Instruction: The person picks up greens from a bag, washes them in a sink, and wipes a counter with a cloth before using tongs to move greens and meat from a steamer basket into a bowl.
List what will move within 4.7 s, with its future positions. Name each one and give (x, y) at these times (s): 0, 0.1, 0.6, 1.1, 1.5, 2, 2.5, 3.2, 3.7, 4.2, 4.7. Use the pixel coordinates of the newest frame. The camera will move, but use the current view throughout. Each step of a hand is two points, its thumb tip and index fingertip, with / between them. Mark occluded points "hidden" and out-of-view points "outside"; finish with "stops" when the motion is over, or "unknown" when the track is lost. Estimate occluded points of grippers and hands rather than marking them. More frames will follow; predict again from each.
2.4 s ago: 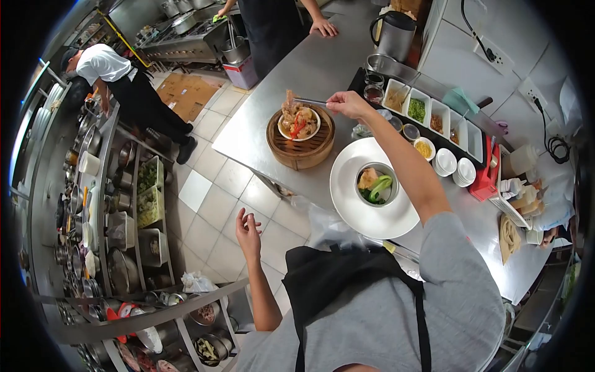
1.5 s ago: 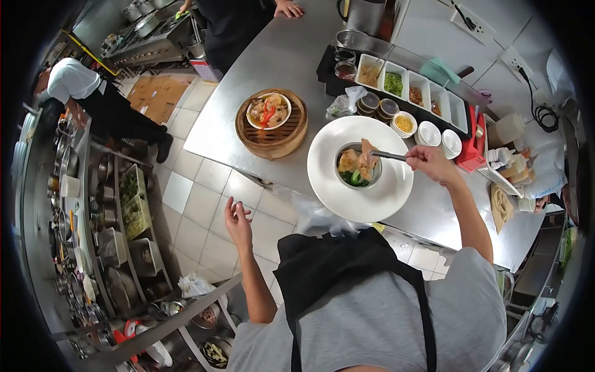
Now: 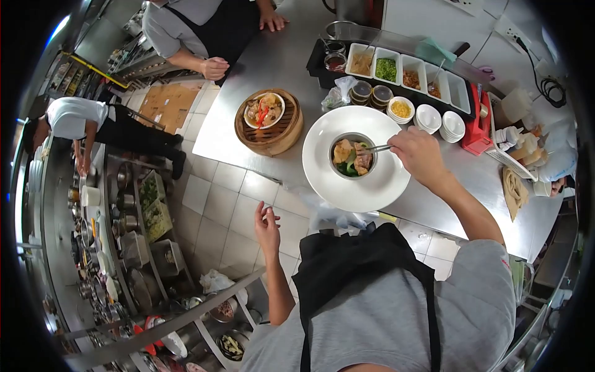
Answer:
metal tongs: (374, 149) (379, 147) (390, 151) (391, 157) (385, 148) (378, 150) (300, 113) (265, 106) (276, 101) (354, 158) (354, 152)
golden-brown meat piece: hidden hidden hidden hidden hidden hidden hidden hidden (268, 109) (341, 161) (344, 162)
left hand: (270, 208)/(264, 201) (277, 213)/(271, 205) (304, 250)/(297, 243) (338, 210)/(327, 198) (333, 255)/(318, 243) (332, 263)/(316, 255) (286, 231)/(275, 222) (248, 142)/(238, 147) (248, 141)/(235, 144) (240, 177)/(232, 177) (243, 190)/(233, 187)
right hand: (397, 147)/(397, 143) (397, 148)/(396, 143) (405, 158)/(403, 150) (404, 163)/(402, 155) (399, 139)/(397, 139) (395, 136)/(394, 136) (319, 108)/(321, 104) (268, 100)/(270, 99) (293, 84)/(290, 85) (370, 149)/(371, 145) (371, 144)/(373, 141)

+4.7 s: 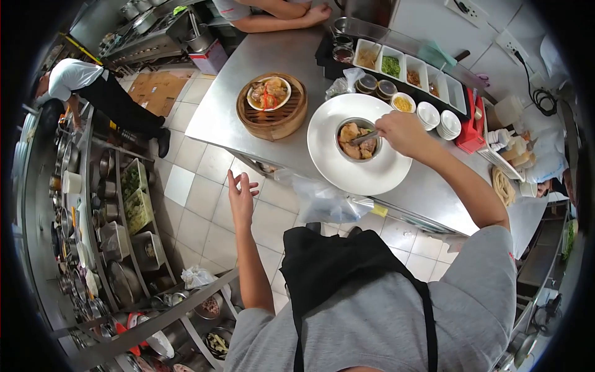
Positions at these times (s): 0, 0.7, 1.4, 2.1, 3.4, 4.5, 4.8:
metal tongs: (365, 138) (288, 85) (292, 80) (384, 130) (378, 115) (278, 97) (280, 91)
browned meat chunk: hidden (269, 85) (272, 83) (363, 128) stops
left hand: (244, 172)/(231, 170) (233, 207)/(223, 205) (239, 209)/(229, 206) (254, 201)/(242, 196) (254, 204)/(242, 201) (239, 220)/(229, 219) (238, 219)/(228, 218)
right hand: (383, 131)/(384, 128) (301, 82)/(301, 78) (307, 78)/(307, 74) (406, 138)/(402, 132) (400, 118)/(399, 114) (294, 94)/(300, 94) (294, 87)/(299, 86)

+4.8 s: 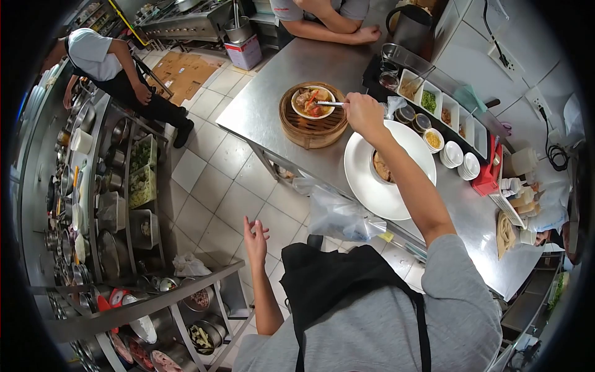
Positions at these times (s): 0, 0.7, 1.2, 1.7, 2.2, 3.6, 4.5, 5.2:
metal tongs: (331, 103) (312, 83) (318, 76) (396, 120) (416, 161) (324, 107) (321, 107) (327, 105)
small dark meat piece: hidden (299, 97) (304, 86) (371, 122) (396, 153) hidden hidden hidden
left hand: (258, 219)/(245, 215) (246, 231)/(235, 229) (247, 227)/(236, 224) (254, 221)/(242, 218) (264, 218)/(251, 214) (246, 242)/(234, 240) (249, 234)/(236, 231) (276, 139)/(266, 132)
right hand: (345, 103)/(350, 103) (327, 76)/(328, 74) (337, 74)/(338, 72) (419, 129)/(420, 124) (430, 170)/(431, 166) (341, 106)/(344, 105) (332, 105)/(340, 105) (343, 103)/(347, 105)

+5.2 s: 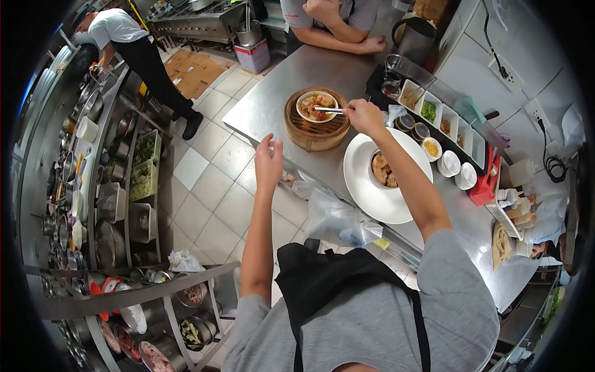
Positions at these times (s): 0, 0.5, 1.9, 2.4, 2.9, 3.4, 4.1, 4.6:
metal tongs: (330, 110) (342, 112) (419, 178) (422, 171) (416, 170) (339, 101) (343, 103) (405, 173)
meat piece with red chili: (315, 112) (321, 106) (402, 170) (398, 168) (398, 168) hidden hidden hidden
light tan meat chunk: hidden hidden hidden (327, 103) (327, 103) (325, 102) (327, 95) (395, 162)
left hand: (279, 139)/(271, 131) (298, 123)/(288, 128) (298, 126)/(288, 126) (298, 125)/(289, 126) (298, 125)/(288, 126) (297, 124)/(288, 123) (288, 138)/(271, 136) (283, 167)/(271, 162)
right hand: (345, 108)/(349, 110) (359, 117)/(359, 119) (435, 184)/(438, 181) (435, 184)/(438, 180) (430, 177)/(432, 173) (352, 103)/(357, 101) (359, 107)/(361, 106) (422, 179)/(424, 174)

